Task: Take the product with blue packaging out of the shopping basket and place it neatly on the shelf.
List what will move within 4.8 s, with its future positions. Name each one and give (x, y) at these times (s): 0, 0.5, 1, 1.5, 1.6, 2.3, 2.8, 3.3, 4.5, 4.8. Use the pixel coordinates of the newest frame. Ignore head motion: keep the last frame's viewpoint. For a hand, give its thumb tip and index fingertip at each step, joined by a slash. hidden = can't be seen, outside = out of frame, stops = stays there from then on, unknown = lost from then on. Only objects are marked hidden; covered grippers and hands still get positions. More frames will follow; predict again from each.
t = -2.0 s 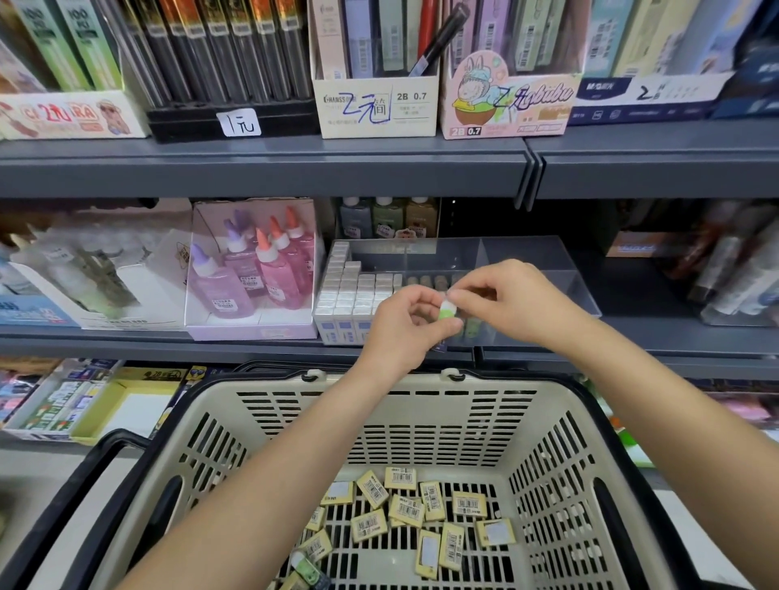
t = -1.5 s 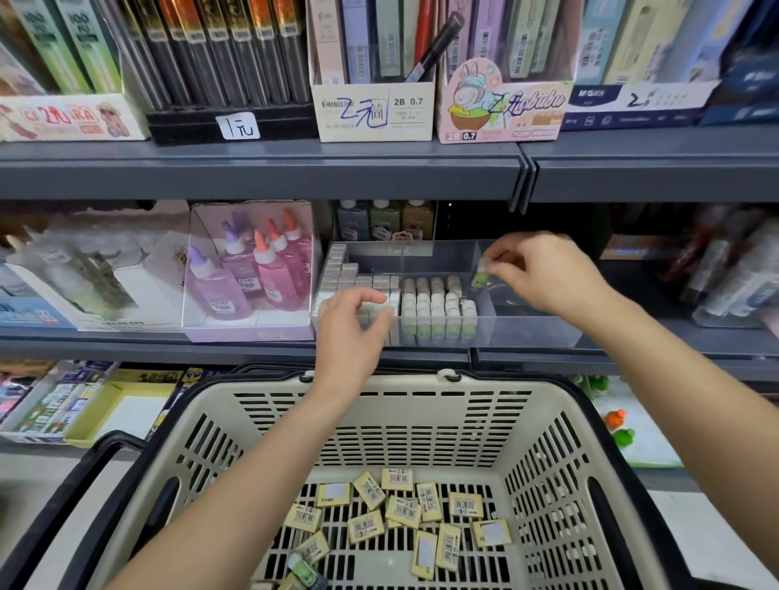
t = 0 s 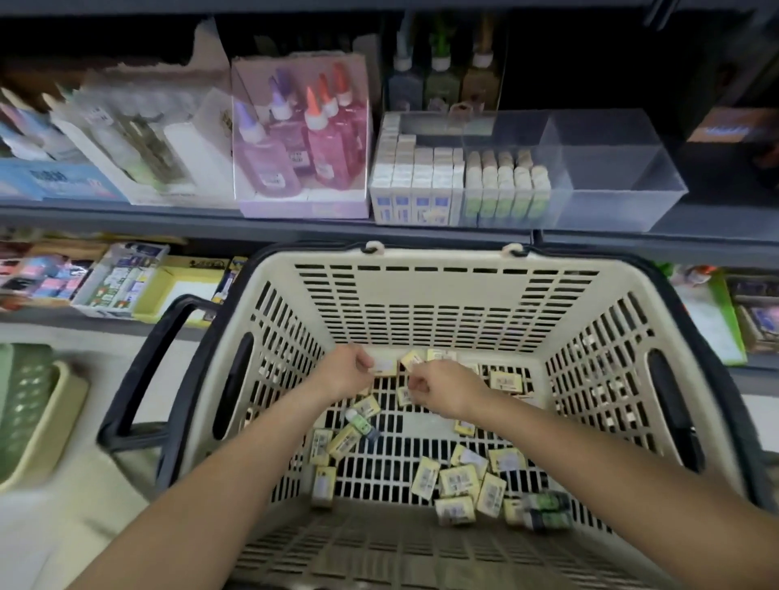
blue and green wrapped eraser: (362, 425) (386, 419) (437, 425) (438, 423) (427, 412) (432, 312) (438, 195) (441, 189) (467, 157) (449, 191)
blue and green wrapped eraser: (545, 500) (545, 500) (532, 506) (519, 495) (499, 468) (486, 315) (569, 159) (548, 147) hidden hidden
blue and green wrapped eraser: (548, 521) (548, 521) (548, 521) (528, 517) (513, 495) (461, 338) (481, 206) (483, 197) (568, 120) (555, 136)
left hand: (373, 374)/(371, 365) (386, 413)/(384, 403) (439, 406)/(436, 398) (441, 398)/(438, 393) (438, 391)/(438, 390) (460, 324)/(457, 316) (463, 213)/(464, 200) (464, 204)/(466, 190) (477, 176)/(489, 169) (450, 184)/(469, 173)
right hand: (407, 392)/(408, 390) (469, 423)/(475, 423) (545, 523)/(556, 499) (539, 524)/(541, 506) (516, 501)/(519, 488) (481, 335)/(477, 327) (566, 161)/(575, 154) (550, 149)/(537, 152) (577, 113)/(572, 112) (564, 124)/(559, 122)

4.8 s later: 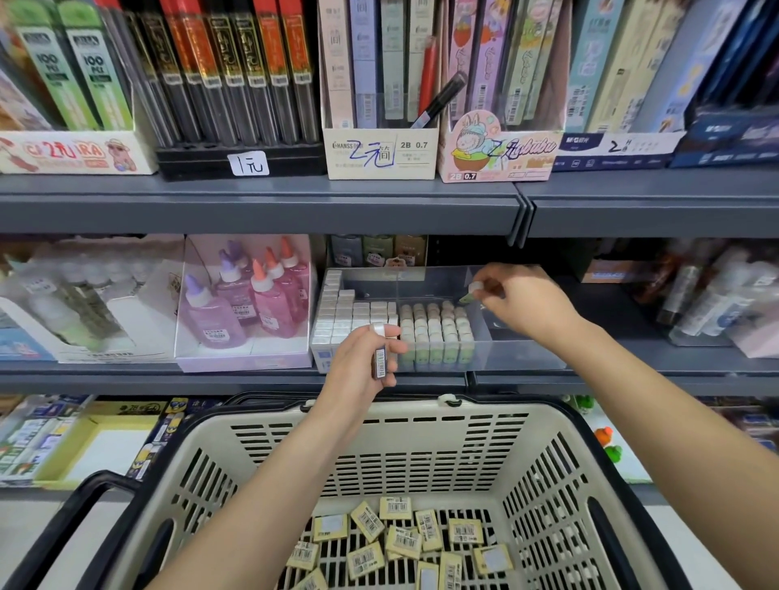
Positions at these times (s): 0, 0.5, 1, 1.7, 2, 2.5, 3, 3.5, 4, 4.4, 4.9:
blue and green wrapped eraser: (380, 356) (367, 361) (366, 366) (462, 331) (461, 330) (398, 353) (363, 421) (367, 432) (379, 414) (427, 381) (498, 314)
left hand: (382, 343)/(399, 334) (370, 348)/(387, 338) (368, 352)/(385, 343) (459, 328)/(463, 309) (458, 329)/(464, 310) (406, 356)/(430, 346) (374, 420)/(401, 412) (380, 434)/(406, 424) (399, 411)/(416, 413) (448, 384)/(450, 390) (430, 387)/(436, 368)
right hand: (475, 286)/(472, 283) (477, 281)/(470, 282) (479, 285)/(468, 288) (486, 285)/(475, 288) (482, 284)/(473, 288) (461, 299)/(456, 297) (494, 299)/(476, 302) (439, 284)/(433, 302) (449, 288)/(438, 309) (439, 378)/(423, 354) (500, 306)/(502, 297)

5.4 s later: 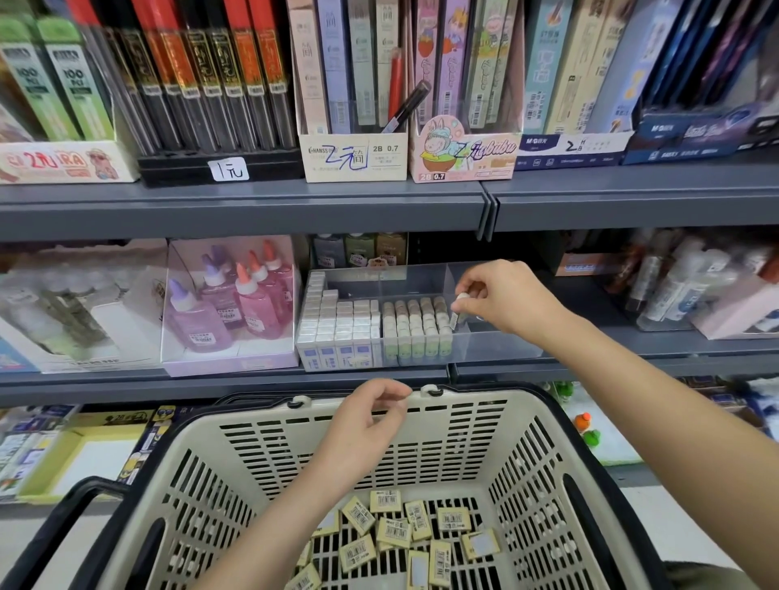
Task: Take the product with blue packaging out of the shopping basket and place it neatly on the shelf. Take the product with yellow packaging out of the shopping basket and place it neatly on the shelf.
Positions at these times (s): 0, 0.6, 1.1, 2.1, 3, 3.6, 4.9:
blue and green wrapped eraser: (458, 313) (460, 341) stops
blue and green wrapped eraser: hidden hidden hidden outside outside (380, 550) (466, 304)
yellow wrapped eraser: hidden hidden outside outside outside (321, 556) (357, 387)
left hand: (403, 403)/(414, 392) (391, 426)/(402, 416) (341, 528)/(343, 528) (325, 527)/(328, 527) outside (351, 535)/(355, 501) (362, 390)/(374, 352)
right hand: (448, 304)/(457, 299) (450, 326)/(463, 335) (409, 484)/(409, 502) outside outside (380, 557)/(364, 530) (470, 295)/(465, 292)

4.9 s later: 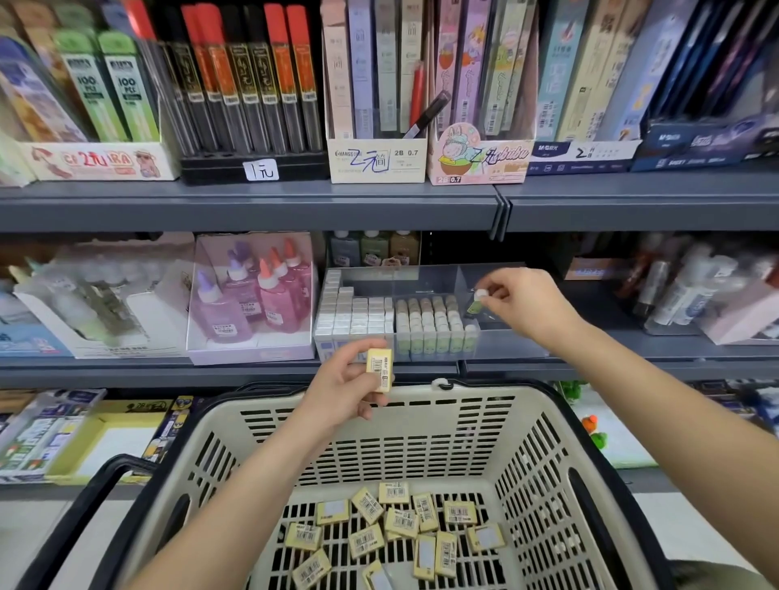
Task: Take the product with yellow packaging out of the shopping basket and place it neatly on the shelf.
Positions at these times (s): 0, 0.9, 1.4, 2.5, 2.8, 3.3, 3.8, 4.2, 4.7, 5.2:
blue and green wrapped eraser: (477, 303) (468, 322) (467, 321) (467, 321) (467, 321) (467, 321) (467, 321) (467, 321) (467, 321) hidden
yellow wrapped eraser: (379, 369) (381, 388) (338, 491) (347, 523) (348, 526) (341, 521) (345, 518) (338, 514) (343, 475) (408, 378)
yellow wrapped eraser: (402, 522) (402, 522) (402, 522) (379, 522) (381, 527) (372, 513) (374, 497) (373, 494) (377, 444) (417, 356)
yellow wrapped eraser: (446, 553) (446, 553) (446, 553) (446, 553) (443, 557) (380, 513) (380, 518) (377, 513) (383, 469) (430, 375)
yellow wrapped eraser: (486, 536) (486, 536) (486, 536) (486, 536) (486, 536) (486, 536) (486, 536) (460, 539) (413, 470) (485, 346)
left hand: (376, 381)/(389, 345) (376, 394)/(388, 355) (349, 483)/(352, 453) (381, 529)/(379, 511) (379, 529)/(379, 516) (377, 503)/(379, 502) (383, 517)/(377, 500) (381, 510)/(372, 494) (388, 465)/(379, 445) (429, 368)/(418, 354)
right hand: (481, 294)/(476, 291) (480, 310)/(469, 310) (387, 473)/(386, 476) (394, 517)/(393, 504) (446, 564)/(440, 526) (372, 536)/(382, 494) (469, 516)/(462, 507) (460, 536)/(460, 526) (421, 474)/(410, 470) (495, 348)/(493, 334)

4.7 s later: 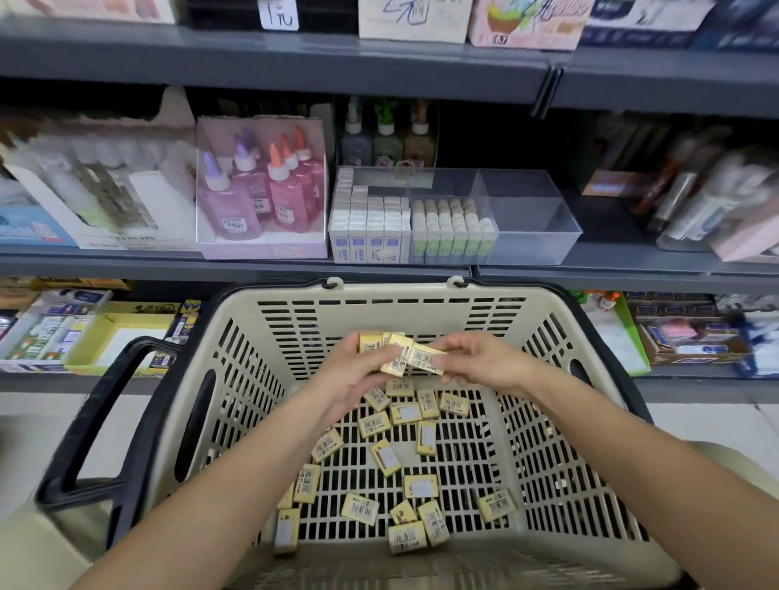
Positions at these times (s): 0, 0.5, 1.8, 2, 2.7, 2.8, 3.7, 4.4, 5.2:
yellow wrapped eraser: (371, 342) (418, 255) (445, 238) (458, 233) (435, 229) (438, 230) (465, 222) (507, 205) (497, 224)
yellow wrapped eraser: (388, 341) (439, 253) (463, 235) (477, 228) (461, 233) (463, 234) (499, 222) hidden hidden
yellow wrapped eraser: (397, 356) (451, 266) (477, 247) (494, 240) (505, 232) (504, 233) hidden hidden hidden
yellow wrapped eraser: (425, 359) (504, 244) stops
left hand: (402, 353)/(391, 340) (448, 262)/(436, 251) (474, 243)/(463, 234) (487, 235)/(476, 229) (456, 234)/(452, 225) (457, 241)/(455, 227) (464, 229)/(467, 212) (477, 226)/(477, 214) (414, 342)/(419, 327)
right hand: (432, 362)/(421, 360) (513, 247)/(513, 234) (497, 209)/(497, 221) (488, 235)/(489, 228) (503, 229)/(499, 231) (504, 227)/(497, 233) (504, 216)/(500, 215) (512, 193)/(505, 192) (506, 212)/(497, 203)

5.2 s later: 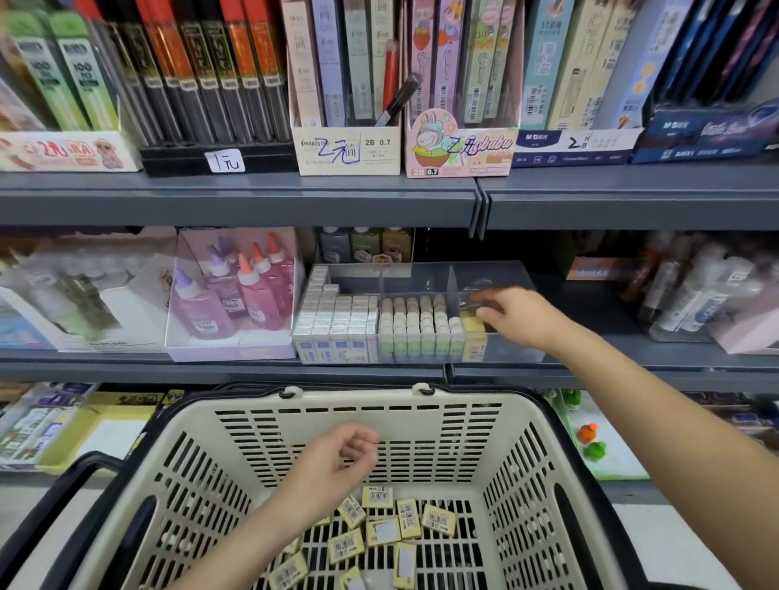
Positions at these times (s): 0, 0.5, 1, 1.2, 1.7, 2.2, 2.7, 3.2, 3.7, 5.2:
yellow wrapped eraser: (346, 545) (346, 545) (348, 544) (352, 560) (354, 553) (325, 509) (349, 471) (394, 366) (386, 332) (434, 337)
yellow wrapped eraser: (408, 518) (408, 518) (409, 529) (409, 535) (366, 524) (341, 512) (364, 473) (416, 366) (405, 338) (495, 346)
yellow wrapped eraser: (383, 530) (383, 530) (383, 530) (383, 530) (381, 528) (377, 526) (384, 484) (458, 361) (475, 299) (469, 309)
left hand: (377, 457)/(382, 440) (342, 496)/(345, 486) (346, 541)/(349, 520) (351, 566)/(348, 538) (366, 534)/(363, 530) (341, 519)/(334, 503) (371, 480)/(371, 463) (419, 381)/(408, 355) (409, 339)/(395, 318) (433, 341)/(439, 329)
right hand: (478, 308)/(470, 296) (382, 482)/(379, 468) (408, 533)/(404, 498) (405, 545)/(404, 515) (361, 530)/(364, 522) (382, 540)/(385, 518) (385, 458)/(386, 468) (467, 344)/(463, 352) (482, 292)/(478, 288) (497, 324)/(494, 340)

